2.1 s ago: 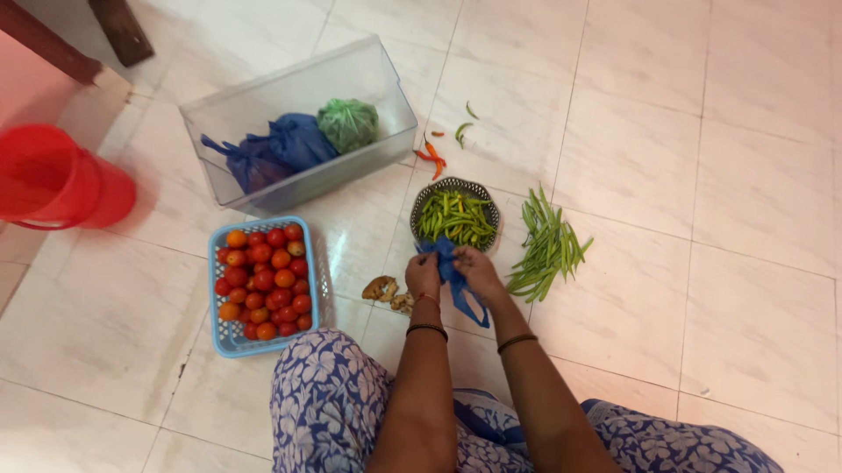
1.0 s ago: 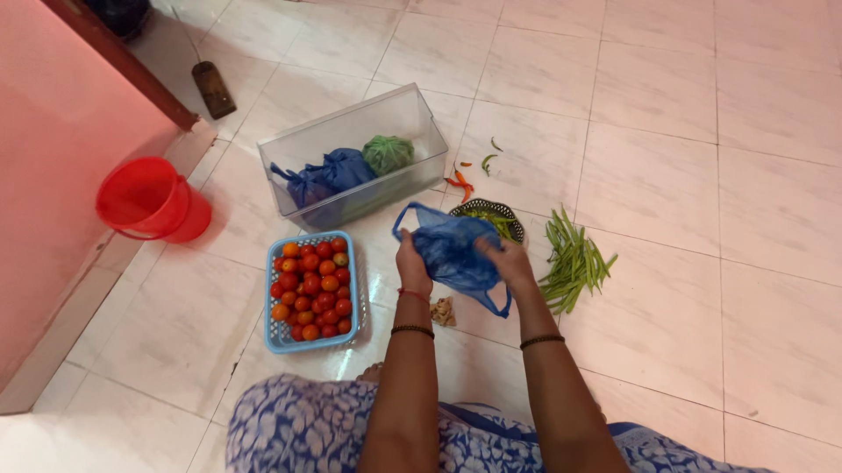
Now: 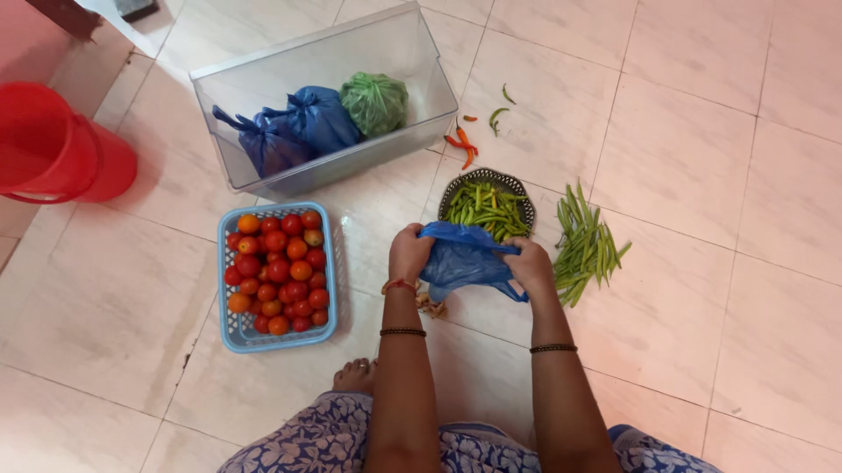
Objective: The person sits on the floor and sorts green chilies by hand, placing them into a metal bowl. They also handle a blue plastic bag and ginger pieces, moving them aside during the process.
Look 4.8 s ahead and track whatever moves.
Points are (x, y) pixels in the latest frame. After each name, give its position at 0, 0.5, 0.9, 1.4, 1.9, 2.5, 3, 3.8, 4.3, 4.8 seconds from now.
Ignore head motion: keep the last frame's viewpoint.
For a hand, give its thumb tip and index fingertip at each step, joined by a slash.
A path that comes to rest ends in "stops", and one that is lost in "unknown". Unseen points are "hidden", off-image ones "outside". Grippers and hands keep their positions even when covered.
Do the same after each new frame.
blue plastic bag: (466, 259) (444, 201) (461, 207) (421, 218) (421, 204) (483, 221) (499, 274) (525, 328) (545, 291) (619, 343)
left hand: (431, 231)/(425, 227) (443, 225)/(430, 215) (424, 218)/(424, 203) (394, 235)/(380, 223) (402, 212)/(373, 212) (456, 236)/(443, 210) (481, 279)/(492, 250) (507, 298)/(511, 293) (538, 285)/(521, 263) (601, 345)/(613, 341)
right hand: (495, 251)/(504, 244) (447, 233)/(442, 233) (480, 189)/(475, 186) (457, 194)/(458, 197) (445, 208)/(448, 209) (505, 234)/(550, 215) (535, 263)/(515, 258) (553, 359)/(533, 348) (534, 344)/(522, 324) (567, 321)/(592, 292)

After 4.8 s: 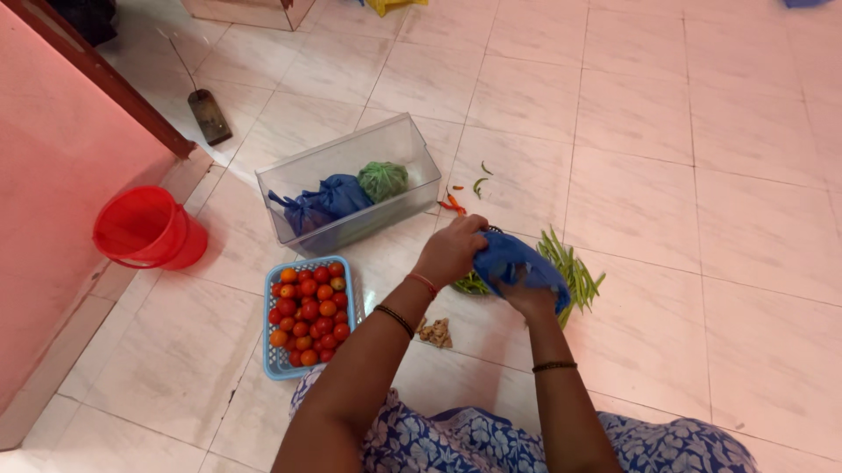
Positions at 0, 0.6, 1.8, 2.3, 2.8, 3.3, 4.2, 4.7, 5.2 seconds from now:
blue plastic bag: (517, 267) (476, 267) (404, 195) (401, 194) (394, 192) (399, 191) (381, 202) (397, 174) (395, 180)
left hand: (474, 243)/(481, 239) (443, 238)/(435, 232) (386, 224)/(382, 194) (390, 214)/(380, 203) (374, 221)/(373, 212) (375, 217)/(380, 196) (378, 220)/(376, 216) (393, 183)/(394, 180) (393, 192)/(389, 182)
right hand: (493, 273)/(513, 253) (493, 299)/(478, 277) (421, 213)/(421, 207) (416, 211)/(416, 191) (447, 218)/(469, 184) (449, 225)/(461, 192) (450, 225)/(460, 202) (464, 218)/(463, 193) (472, 198)/(474, 181)

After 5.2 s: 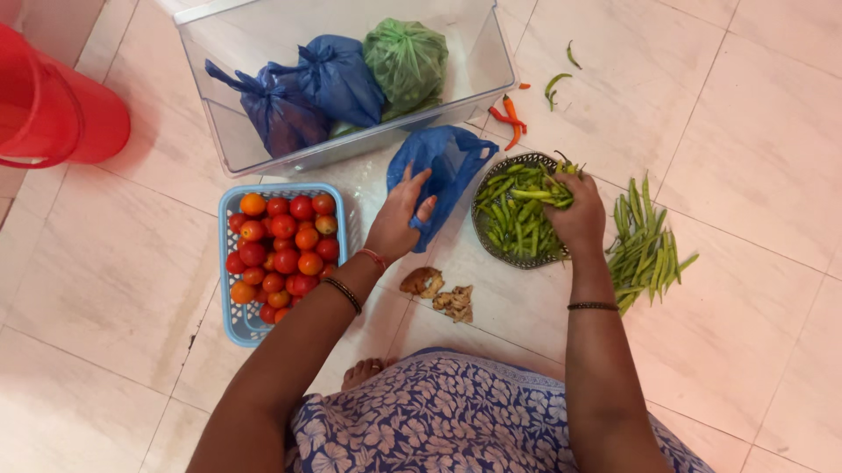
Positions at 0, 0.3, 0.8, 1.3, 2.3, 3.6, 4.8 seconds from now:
blue plastic bag: (438, 175) (433, 175) (429, 172) (426, 182) (432, 192) (438, 195) (440, 191)
handful of green chilies: (555, 188) (580, 191) (593, 193) (476, 180) (454, 223) (447, 201) (434, 196)
left hand: (432, 201)/(427, 172) (425, 193)/(421, 165) (412, 192)/(414, 162) (414, 216)/(421, 174) (404, 203)/(437, 182) (422, 180)/(394, 158) (417, 187)/(405, 159)
right hand: (546, 206)/(556, 182) (561, 196)/(582, 176) (583, 192)/(608, 171) (485, 181)/(505, 156) (461, 236)/(451, 210) (443, 209)/(450, 188) (429, 242)/(430, 244)

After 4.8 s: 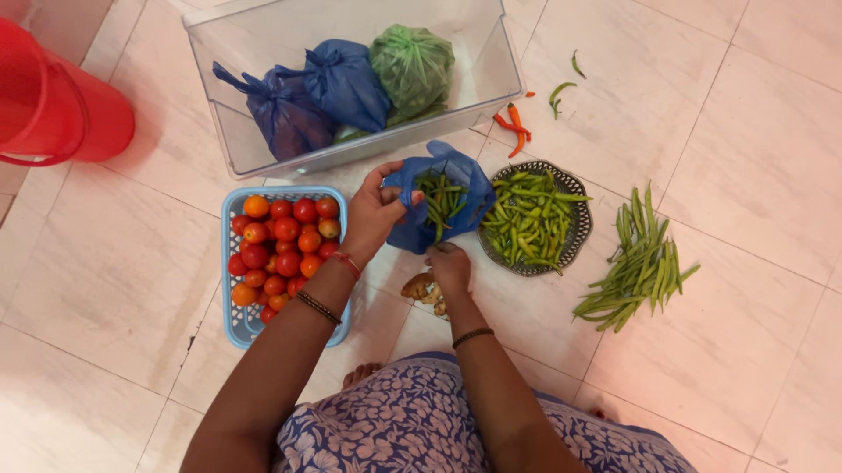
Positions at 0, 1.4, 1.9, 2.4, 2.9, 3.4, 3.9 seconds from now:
blue plastic bag: (441, 197) (430, 202) (432, 204) (436, 200) (433, 199) (429, 200) (422, 192)
handful of green chilies: hidden hidden hidden (549, 213) (579, 219) (483, 225) (426, 207)
left hand: (418, 192)/(406, 164) (435, 240)/(398, 158) (424, 231)/(382, 157) (425, 225)/(381, 158) (425, 222)/(380, 155) (426, 234)/(388, 158) (426, 233)/(391, 160)
right hand: (429, 246)/(429, 247) (515, 228)/(557, 196) (503, 235)/(534, 202) (537, 228)/(555, 206) (575, 227)/(592, 209) (483, 229)/(487, 204) (421, 180)/(408, 186)

